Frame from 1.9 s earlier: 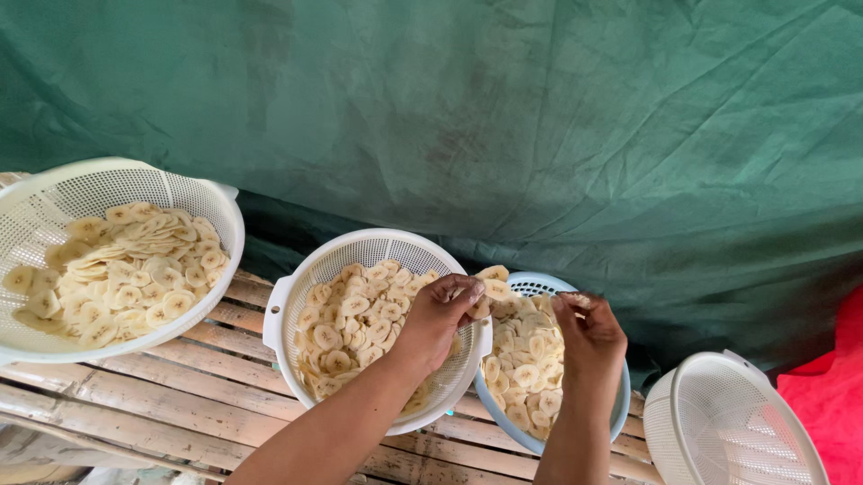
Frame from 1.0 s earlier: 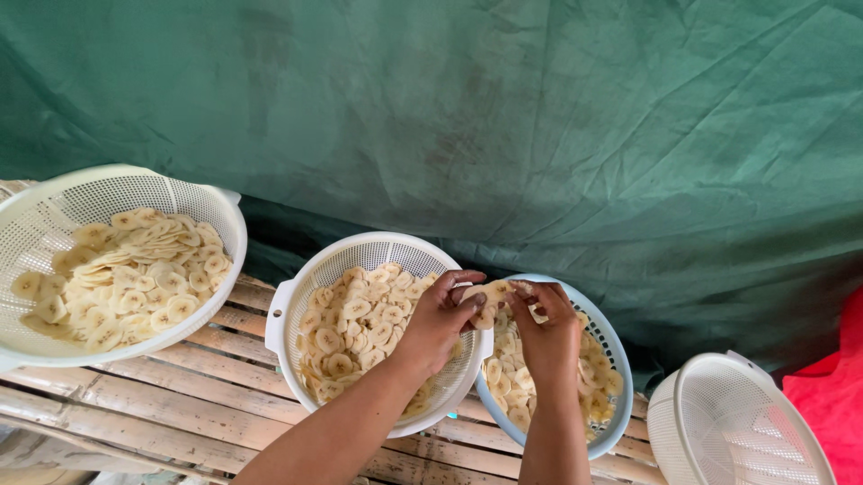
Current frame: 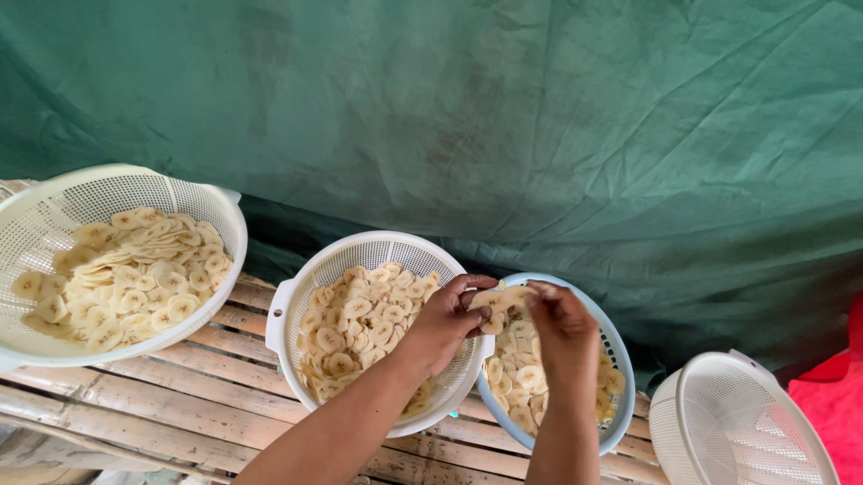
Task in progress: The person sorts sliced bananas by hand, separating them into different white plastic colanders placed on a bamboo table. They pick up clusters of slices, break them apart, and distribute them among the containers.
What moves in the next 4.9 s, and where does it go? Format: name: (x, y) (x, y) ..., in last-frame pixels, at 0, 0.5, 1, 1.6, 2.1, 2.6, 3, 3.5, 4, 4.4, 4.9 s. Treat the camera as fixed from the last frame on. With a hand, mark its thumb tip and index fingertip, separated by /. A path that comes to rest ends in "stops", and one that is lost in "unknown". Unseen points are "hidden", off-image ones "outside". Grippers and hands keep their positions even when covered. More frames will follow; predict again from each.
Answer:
left hand: (487, 315)/(495, 287) (491, 326)/(495, 280) (470, 308)/(483, 271) (473, 297)/(487, 269) (482, 301)/(490, 277) (491, 308)/(493, 285) (474, 291)/(488, 275) (497, 313)/(502, 292) (382, 335)/(392, 311) (393, 350)/(393, 316) (390, 339)/(392, 335)
right hand: (530, 296)/(531, 285) (510, 307)/(514, 297) (531, 318)/(541, 301) (550, 304)/(546, 304) (513, 311)/(515, 301) (533, 304)/(535, 291) (579, 309)/(579, 302) (541, 315)/(543, 304) (581, 316)/(580, 315) (571, 319)/(570, 315) (563, 317)/(563, 312)

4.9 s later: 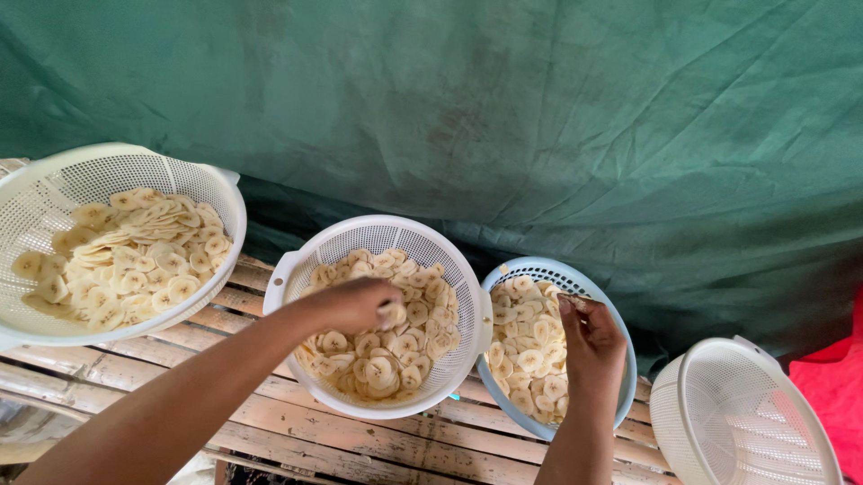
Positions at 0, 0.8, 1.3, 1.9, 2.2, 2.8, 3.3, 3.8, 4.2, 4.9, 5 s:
cluster of banana slices: (391, 314) (489, 277) (485, 278) (487, 280) (489, 284) (482, 290) (481, 290) (487, 292) (489, 303) (486, 307) (482, 303)
left hand: (388, 328)/(390, 324) (481, 283)/(503, 270) (484, 286)/(499, 275) (471, 282)/(493, 274) (477, 285)/(493, 278) (477, 288)/(485, 283) (470, 281)/(483, 285) (483, 301)/(495, 283) (484, 306)/(496, 288) (486, 303)/(493, 299) (478, 292)/(489, 287)
right hand: (564, 305)/(564, 300) (490, 307)/(492, 280) (489, 304)/(495, 287) (495, 306)/(505, 287) (495, 299)/(499, 287) (556, 300)/(557, 290) (541, 305)/(544, 298) (543, 319)/(549, 301) (505, 312)/(514, 308) (571, 312)/(569, 311) (596, 311)/(600, 310)

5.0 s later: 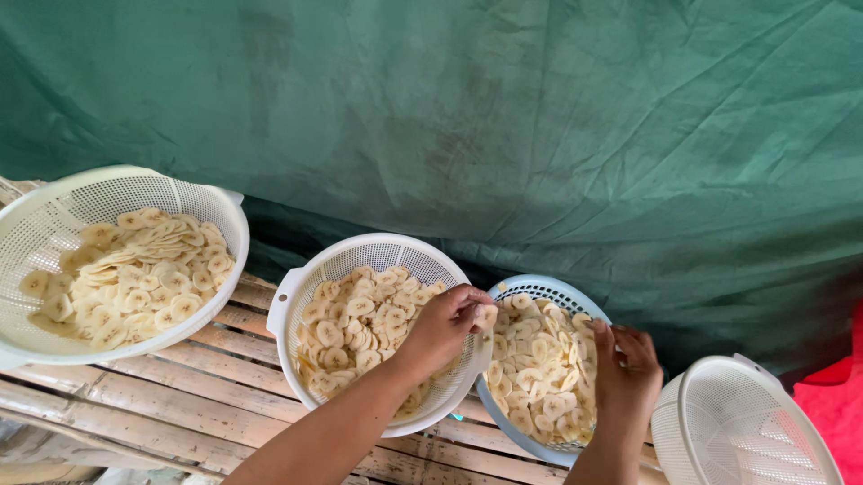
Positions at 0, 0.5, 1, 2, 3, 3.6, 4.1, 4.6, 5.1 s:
cluster of banana slices: hidden hidden hidden (452, 271) (495, 283) (495, 312) (492, 297) (491, 296) (493, 304)
left hand: (482, 306)/(493, 301) (508, 305)/(518, 291) (359, 328)/(374, 326) (455, 275)/(453, 268) (497, 299)/(497, 287) (496, 315)/(505, 310) (478, 292)/(492, 283) (485, 296)/(494, 287) (481, 299)/(493, 296)
right hand: (598, 325)/(602, 324) (552, 318)/(555, 303) (601, 326)/(597, 325) (467, 299)/(473, 289) (515, 307)/(520, 291) (514, 304)/(518, 286) (501, 321)/(514, 297) (500, 315)/(505, 297) (523, 312)/(525, 303)

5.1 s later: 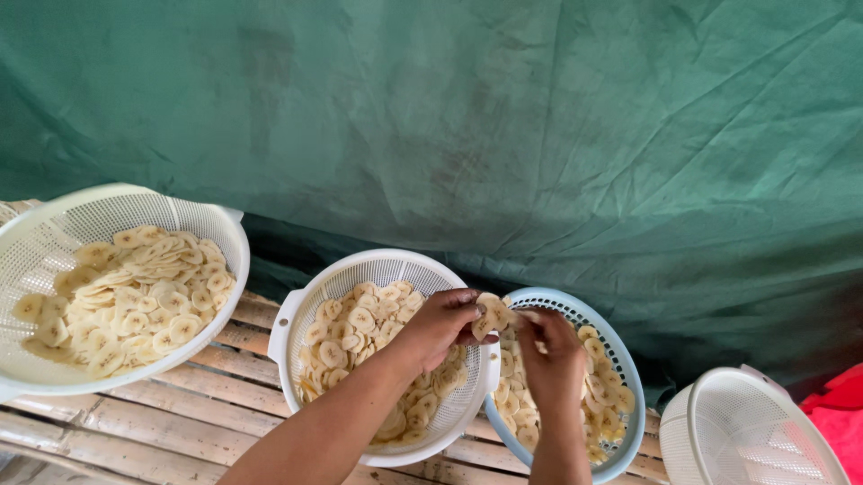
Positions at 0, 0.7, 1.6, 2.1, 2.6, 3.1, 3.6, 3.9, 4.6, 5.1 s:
cluster of banana slices: hidden hidden hidden hidden hidden hidden hidden hidden (391, 410) (423, 333)
left hand: (478, 310)/(490, 306) (492, 313)/(504, 311) (477, 306)/(496, 294) (483, 309)/(496, 304) (486, 313)/(496, 308) (495, 327)/(496, 314) (494, 331)/(500, 313) (498, 319)/(494, 306) (374, 416)/(391, 384) (421, 345)/(430, 326)
right hand: (521, 322)/(523, 313) (516, 328)/(516, 314) (502, 328)/(506, 314) (523, 332)/(536, 313) (522, 343)/(531, 332) (499, 332)/(503, 320) (514, 331)/(517, 320) (508, 331)/(509, 316) (613, 341)/(622, 329) (565, 329)/(566, 317)

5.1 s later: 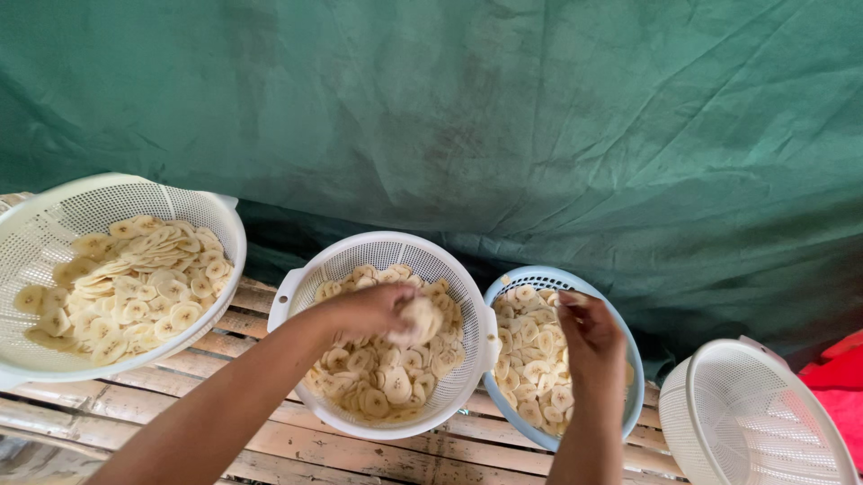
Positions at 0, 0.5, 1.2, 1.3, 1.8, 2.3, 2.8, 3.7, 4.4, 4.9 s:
cluster of banana slices: (419, 321) (472, 263) (474, 258) (470, 255) (470, 258) (476, 263) (485, 263) stops
left hand: (417, 332)/(426, 313) (468, 262)/(472, 253) (484, 271)/(473, 248) (481, 269)/(469, 245) (481, 271)/(465, 242) (487, 276)/(472, 249) (474, 271)/(485, 249) (481, 272)/(477, 252) (480, 280)/(479, 253) (493, 292)/(483, 253)
right hand: (561, 311)/(561, 299) (500, 279)/(503, 259) (507, 279)/(513, 263) (504, 281)/(510, 268) (511, 286)/(513, 272) (578, 287)/(579, 287) (568, 297)/(569, 292) (555, 306)/(559, 287) (523, 299)/(522, 290) (519, 298)/(518, 291)

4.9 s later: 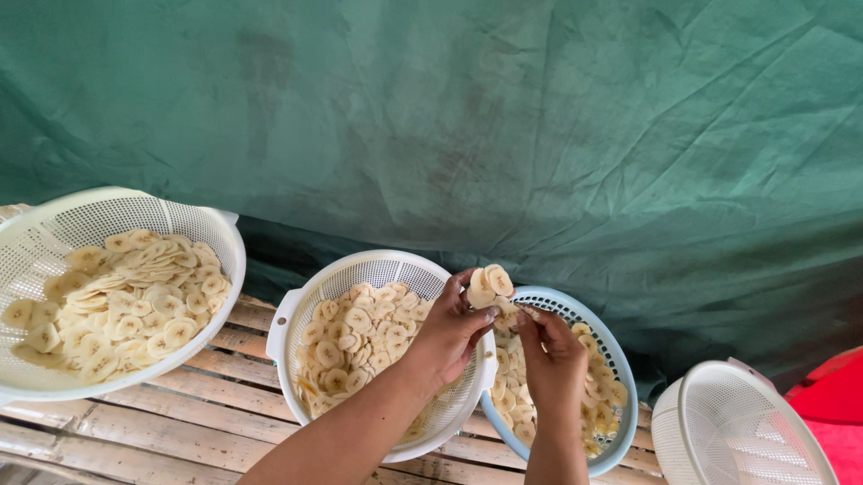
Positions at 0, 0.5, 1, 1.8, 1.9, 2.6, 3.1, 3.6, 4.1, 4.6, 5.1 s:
cluster of banana slices: (489, 286) (488, 284) (494, 289) (488, 292) (486, 291) (490, 294) (479, 294) (483, 301) stops
left hand: (496, 313)/(485, 273) (490, 309)/(483, 270) (490, 323)/(489, 273) (496, 317)/(485, 278) (495, 314)/(482, 278) (493, 316)/(485, 280) (475, 294)/(479, 285) (477, 301)/(478, 290) (481, 305)/(483, 295) (478, 306)/(481, 293) (485, 310)/(491, 297)
right hand: (521, 319)/(520, 312) (531, 333)/(542, 314) (581, 325)/(577, 323) (518, 336)/(520, 327) (525, 339)/(527, 325) (535, 341)/(547, 319) (559, 342)/(572, 337) (508, 333)/(523, 310) (499, 326)/(509, 310) (535, 316)/(538, 311) (502, 319)/(508, 306)

